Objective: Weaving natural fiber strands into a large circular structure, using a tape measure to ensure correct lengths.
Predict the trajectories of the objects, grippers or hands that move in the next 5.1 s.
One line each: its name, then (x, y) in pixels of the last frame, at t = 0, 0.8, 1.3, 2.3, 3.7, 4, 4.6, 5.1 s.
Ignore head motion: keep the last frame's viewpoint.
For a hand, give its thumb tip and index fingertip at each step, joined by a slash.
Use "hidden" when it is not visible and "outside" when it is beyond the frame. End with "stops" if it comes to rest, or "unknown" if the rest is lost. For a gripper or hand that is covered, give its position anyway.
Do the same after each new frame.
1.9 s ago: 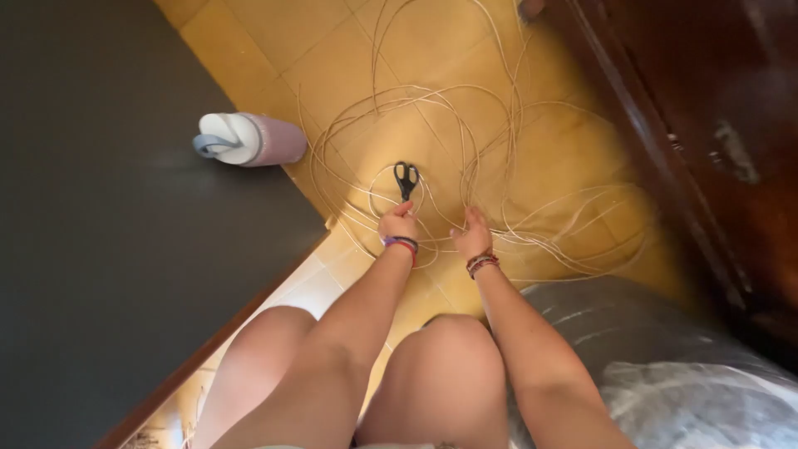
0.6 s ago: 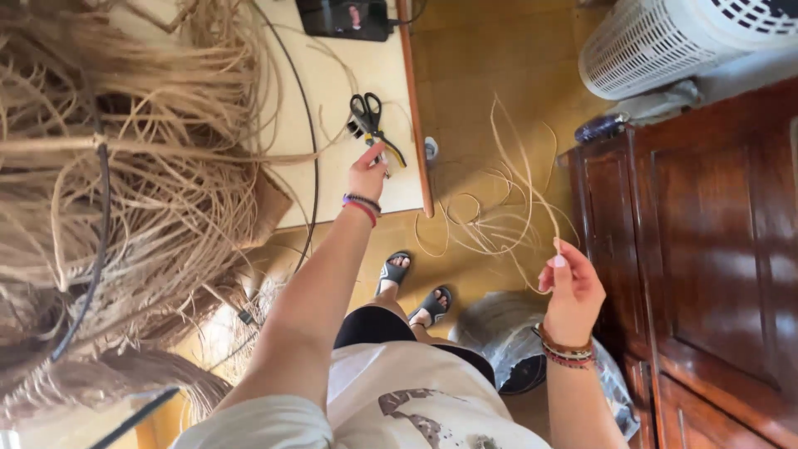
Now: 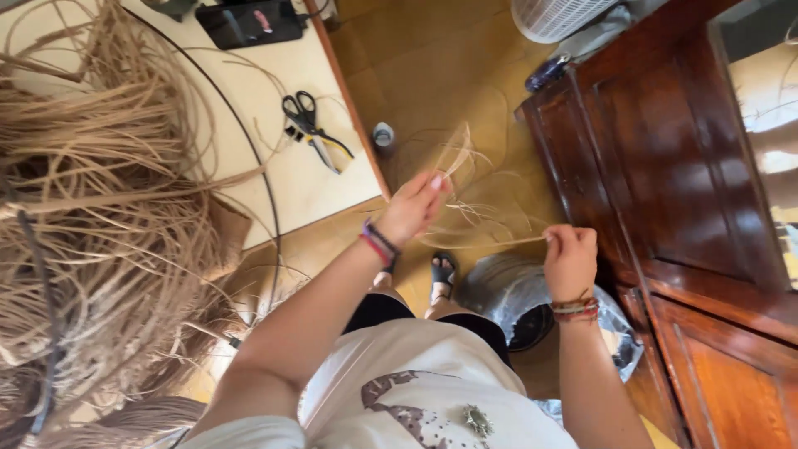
long tan fiber strand: (480, 237) (557, 175) (530, 177) (535, 188) (562, 212) (560, 221) (552, 218) (540, 217)
left hand: (436, 177)/(447, 187) (527, 265)/(549, 239) (531, 218)/(536, 236) (528, 282)/(532, 294) (550, 229)/(548, 225) (535, 232)/(535, 240) (523, 217)/(521, 220) (495, 218)/(495, 216)
right hand: (549, 236)/(547, 233) (579, 222)/(557, 233) (579, 205)/(564, 201) (572, 198)/(573, 189) (570, 233)/(566, 233) (583, 234)/(577, 237) (583, 235)/(581, 236) (585, 229)/(580, 228)

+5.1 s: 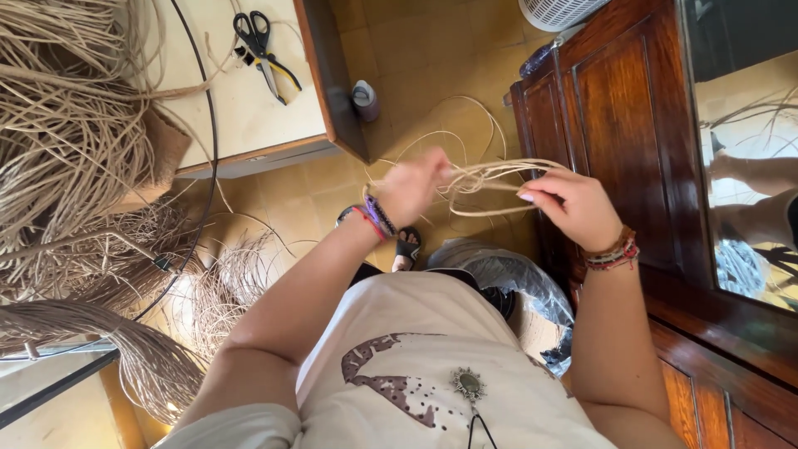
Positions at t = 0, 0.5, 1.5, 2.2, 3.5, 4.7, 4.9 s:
long tan fiber strand: (486, 178) (478, 178) (483, 193) (501, 243) (419, 169) (363, 212) (319, 215)
left hand: (442, 176)/(442, 173) (444, 174)/(451, 175) (472, 127)/(494, 134) (452, 215)/(457, 211) (470, 237)/(458, 240) (369, 228)/(365, 231) (323, 238)/(320, 239)
right hand: (528, 195)/(524, 194) (520, 170)/(513, 166) (468, 252)/(492, 263) (531, 203)/(510, 202) (474, 163)/(456, 136) (321, 182)/(338, 195) (324, 208)/(330, 219)

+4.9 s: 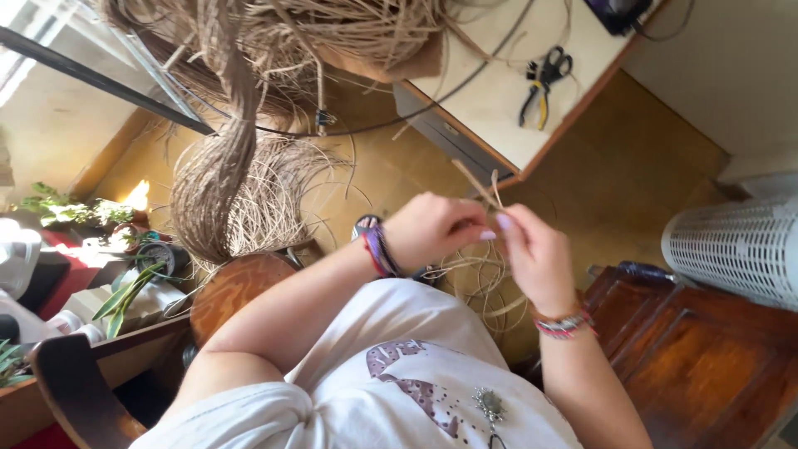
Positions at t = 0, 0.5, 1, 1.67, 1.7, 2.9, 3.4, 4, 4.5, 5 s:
long tan fiber strand: (495, 218) (473, 221) (442, 199) (494, 236) (495, 239) (596, 205) (572, 226) (570, 225) (549, 238) (540, 220)
left hand: (484, 236)/(476, 232) (432, 220)/(438, 216) (378, 166)/(386, 172) (470, 220)/(476, 230) (481, 231)/(485, 242) (531, 183)/(531, 195) (559, 224)/(559, 227) (498, 201)/(495, 198) (508, 222)/(503, 216) (535, 238)/(535, 226)
right hand: (503, 218)/(491, 227) (506, 223)/(503, 217) (506, 226)/(510, 223) (524, 240)/(521, 232) (509, 234)/(504, 223) (681, 222)/(679, 218) (591, 228)/(583, 217) (652, 236)/(639, 233) (601, 230)/(586, 235) (551, 219)/(537, 224)

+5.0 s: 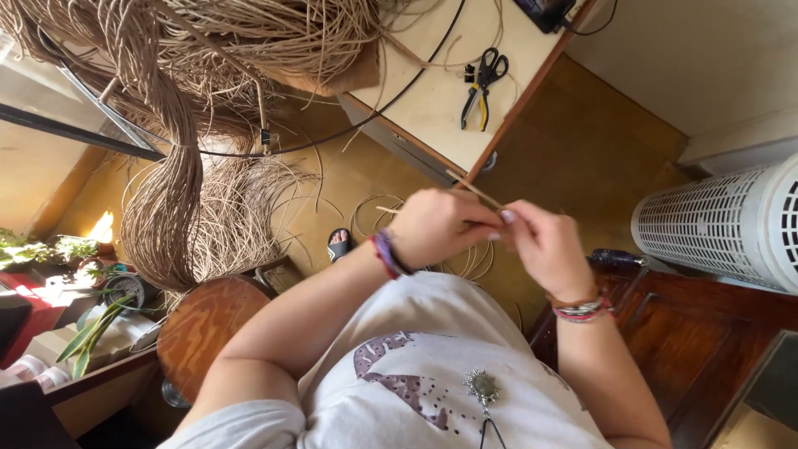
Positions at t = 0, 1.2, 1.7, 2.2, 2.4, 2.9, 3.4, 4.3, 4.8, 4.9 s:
long tan fiber strand: (499, 218) (500, 212) (490, 197) (486, 178) (506, 201) (479, 161) (433, 181) (437, 198) (410, 202) (405, 203)
left hand: (495, 237)/(495, 225) (485, 194)/(483, 151) (425, 155)/(413, 144) (368, 165)/(356, 167) (392, 222)/(388, 154) (325, 173)/(321, 172) (322, 196)/(314, 201) (384, 215)/(385, 205) (332, 209)/(343, 202) (338, 222)/(341, 222)
right hand: (509, 217)/(498, 222) (523, 229)/(505, 245) (548, 220)/(535, 222) (597, 213)/(590, 207) (552, 213)/(548, 208) (598, 200)/(585, 201) (553, 200)/(545, 200) (497, 204)/(494, 198) (479, 209)/(481, 211) (473, 212)/(470, 211)

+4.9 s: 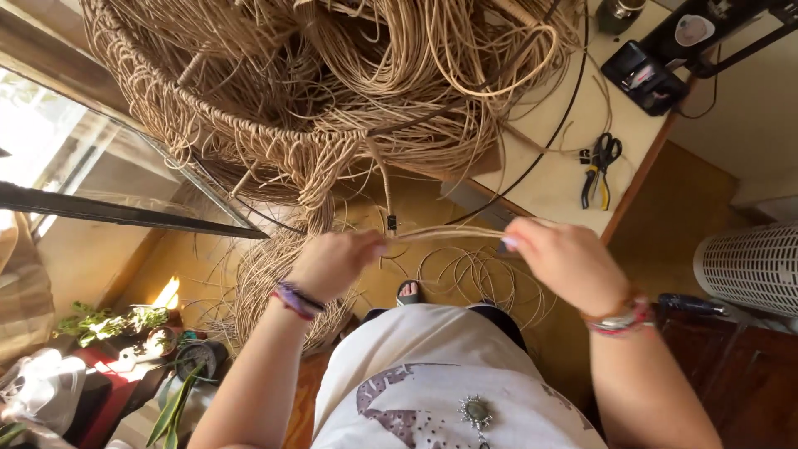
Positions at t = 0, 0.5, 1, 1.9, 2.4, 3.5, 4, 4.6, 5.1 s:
long tan fiber strand: (449, 232) (477, 240) (493, 244) (422, 167) (448, 175) (455, 190) (458, 201) (450, 201) (447, 195)
left hand: (382, 251)/(382, 250) (442, 249)/(440, 247) (454, 251)/(448, 256) (467, 233)/(470, 216) (444, 196)/(438, 192) (475, 228)/(464, 225) (476, 233)/(465, 208) (460, 286)/(465, 279) (453, 205)/(467, 217)
right hand: (517, 240)/(513, 239) (521, 252)/(509, 236) (530, 240)/(539, 240) (454, 154)/(438, 146) (456, 176)/(447, 136) (470, 198)/(461, 208) (461, 190)/(458, 202) (457, 190)/(451, 189) (457, 194)/(454, 197)

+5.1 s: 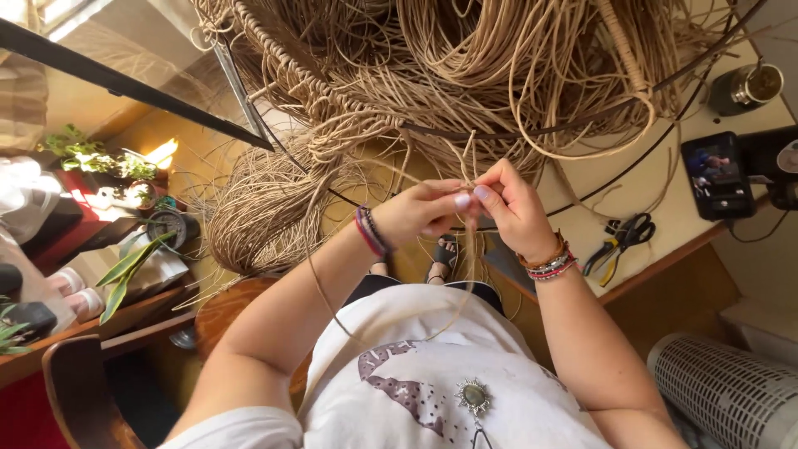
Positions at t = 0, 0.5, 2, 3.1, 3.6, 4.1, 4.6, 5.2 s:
long tan fiber strand: (469, 181) (460, 192) (476, 185) (472, 185) (429, 181) (425, 195) (445, 177) (453, 162)
left hand: (468, 194)/(474, 214) (465, 224)/(472, 233) (471, 216)/(466, 242) (459, 147)/(481, 173) (426, 75)/(421, 120) (403, 58)/(405, 101) (407, 207)/(434, 228) (444, 146)/(451, 179)
right hand: (478, 186)/(473, 187) (479, 188)/(474, 188) (489, 190)/(482, 192) (483, 199)/(478, 187) (473, 221)/(459, 220) (463, 224)/(453, 220) (463, 200)/(440, 198) (455, 187)/(462, 182)

